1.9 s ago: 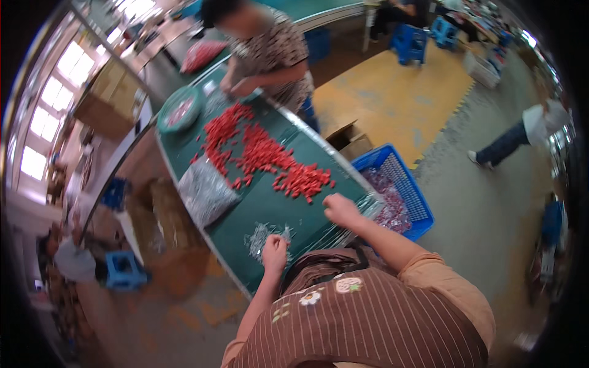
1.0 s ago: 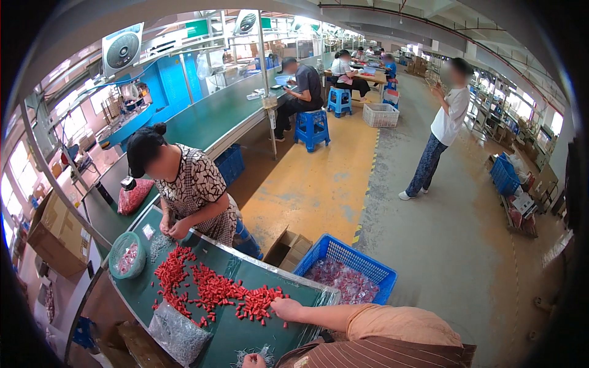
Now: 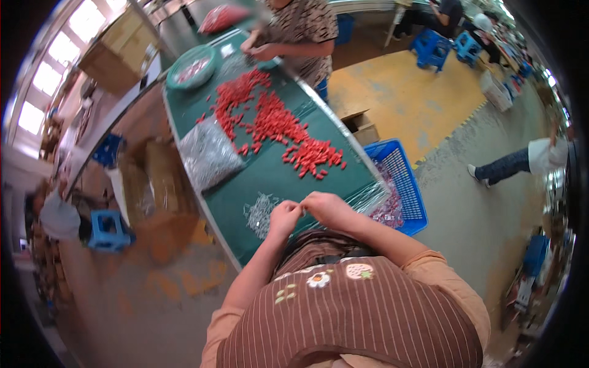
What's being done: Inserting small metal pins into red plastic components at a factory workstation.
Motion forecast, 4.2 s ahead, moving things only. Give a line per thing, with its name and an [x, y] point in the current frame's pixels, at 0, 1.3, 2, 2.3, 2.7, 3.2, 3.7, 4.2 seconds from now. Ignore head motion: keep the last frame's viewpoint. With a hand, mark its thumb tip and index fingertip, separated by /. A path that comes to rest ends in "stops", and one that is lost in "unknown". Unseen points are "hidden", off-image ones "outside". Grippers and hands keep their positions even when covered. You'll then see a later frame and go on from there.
small clear zip bag: [303, 211] [278, 213] hidden hidden hidden hidden [302, 205] [303, 206]
left hand: [301, 207]/[299, 211] [274, 209]/[273, 210] [281, 201]/[278, 206] [286, 200]/[285, 205] [287, 201]/[287, 205] unknown
right hand: [310, 211]/[306, 210] [292, 209]/[289, 206] [279, 212]/[289, 208] [288, 211]/[296, 204] [291, 214]/[300, 205] [297, 229]/[305, 218] [309, 202]/[311, 200] [312, 205]/[311, 201]

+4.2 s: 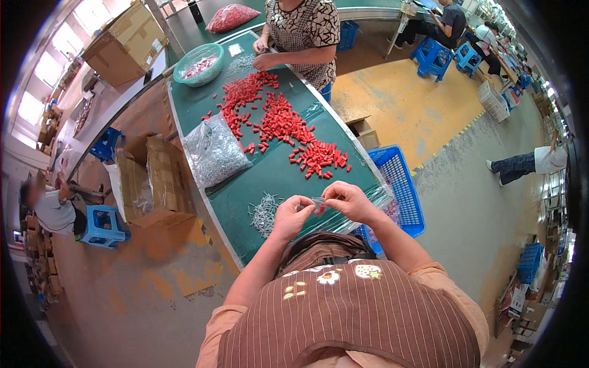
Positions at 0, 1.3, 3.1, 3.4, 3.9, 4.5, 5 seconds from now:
small clear zip bag: hidden hidden hidden [305, 218] [311, 210] [315, 211] [310, 206]
left hand: [314, 207]/[313, 206] [309, 197]/[309, 197] [306, 210]/[313, 199] [299, 209]/[302, 193] [313, 203]/[313, 204] [310, 204]/[312, 203] [315, 223]/[314, 223]
right hand: [328, 203]/[328, 200] [324, 195]/[323, 194] [314, 208]/[313, 202] [305, 210]/[307, 207] [319, 207]/[319, 206] [318, 201]/[319, 205] [314, 197]/[313, 200]

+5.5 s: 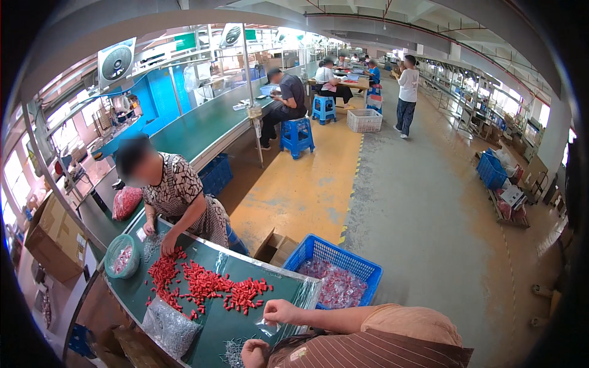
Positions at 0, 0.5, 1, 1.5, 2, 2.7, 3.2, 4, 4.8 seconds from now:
small clear zip bag: [267, 326] [264, 338] [261, 341] [264, 340] [265, 342] [266, 341] [262, 340] [259, 335] [232, 356]
left hand: [263, 348]/[264, 343] [261, 338]/[265, 339] [259, 339]/[257, 339] [264, 339]/[264, 339] [261, 339]/[261, 339] [264, 340]/[264, 341] [263, 340]/[264, 340] [263, 337]/[264, 338] [232, 356]/[233, 355]
right hand: [265, 316]/[266, 317] [265, 335]/[265, 333] [261, 334]/[263, 330] [264, 336]/[266, 334] [262, 338]/[263, 335] [265, 339]/[269, 336] [264, 338]/[268, 334] [266, 334]/[267, 331] [277, 339]/[273, 336]

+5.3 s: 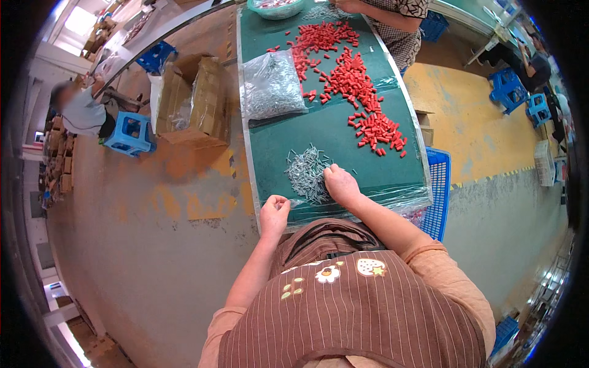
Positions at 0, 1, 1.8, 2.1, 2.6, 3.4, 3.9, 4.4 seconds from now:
small clear zip bag: [295, 202] [333, 182] [336, 179] [329, 171] [318, 188] [330, 174] [346, 169] [329, 161]
red plastic wall plug: hidden hidden hidden hidden [375, 143] [360, 158] [349, 170] [331, 163]
small metal screws: [326, 171] [336, 177] [338, 179] [333, 175] hidden hidden hidden hidden
left hand: [287, 202]/[286, 203] [325, 179]/[321, 179] [328, 177]/[327, 177] [321, 173]/[322, 174] [315, 178]/[315, 181] [329, 168]/[325, 175] [339, 166]/[338, 168] [318, 160]/[316, 160]
right hand: [331, 181]/[331, 179] [342, 181]/[340, 178] [346, 175]/[343, 170] [368, 170]/[366, 164] [372, 152]/[372, 150] [334, 176]/[339, 172] [365, 167]/[366, 160] [361, 149]/[359, 143]

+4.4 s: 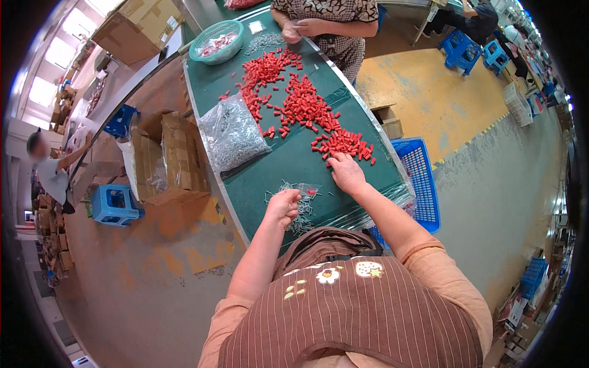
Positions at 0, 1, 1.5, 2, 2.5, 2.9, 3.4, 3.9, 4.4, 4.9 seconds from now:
small clear zip bag: [308, 190] [313, 190] [313, 199] [322, 199] [325, 195] [323, 201] [424, 187] hidden hidden hidden
stack of empty clear bags: hidden hidden hidden hidden hidden hidden [316, 214] [334, 222] hidden hidden
red plastic wall plug: [311, 192] [316, 188] [320, 195] [324, 201] [326, 197] hidden hidden hidden hidden hidden
left hand: [298, 193]/[295, 194] [312, 196]/[310, 195] [309, 194]/[308, 195] [316, 197]/[315, 197] [314, 195]/[314, 194] [320, 199]/[319, 199] [324, 203]/[330, 187] [336, 212]/[332, 183] [336, 204]/[339, 188] [342, 201]/[343, 185]
right hand: [335, 170]/[332, 164] [317, 194]/[324, 203] [316, 203]/[319, 200] [328, 199]/[328, 195] [333, 196]/[330, 186] [328, 203]/[327, 192] [423, 186]/[423, 180] [331, 208]/[333, 206] [338, 201]/[334, 197] [341, 201]/[342, 203]

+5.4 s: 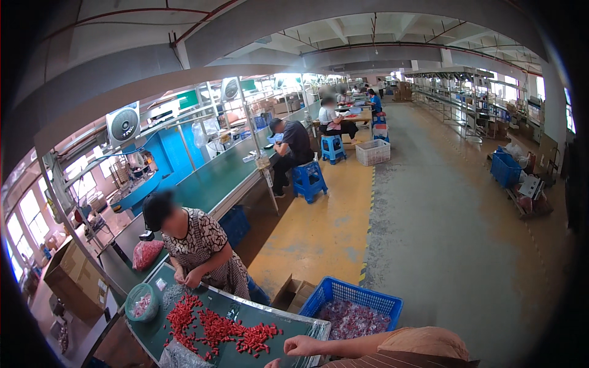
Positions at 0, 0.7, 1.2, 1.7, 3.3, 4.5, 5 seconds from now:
left hand: [283, 367]/[280, 362] outside outside outside outside outside outside
right hand: [288, 355]/[287, 353] outside/[271, 367] outside outside outside outside outside

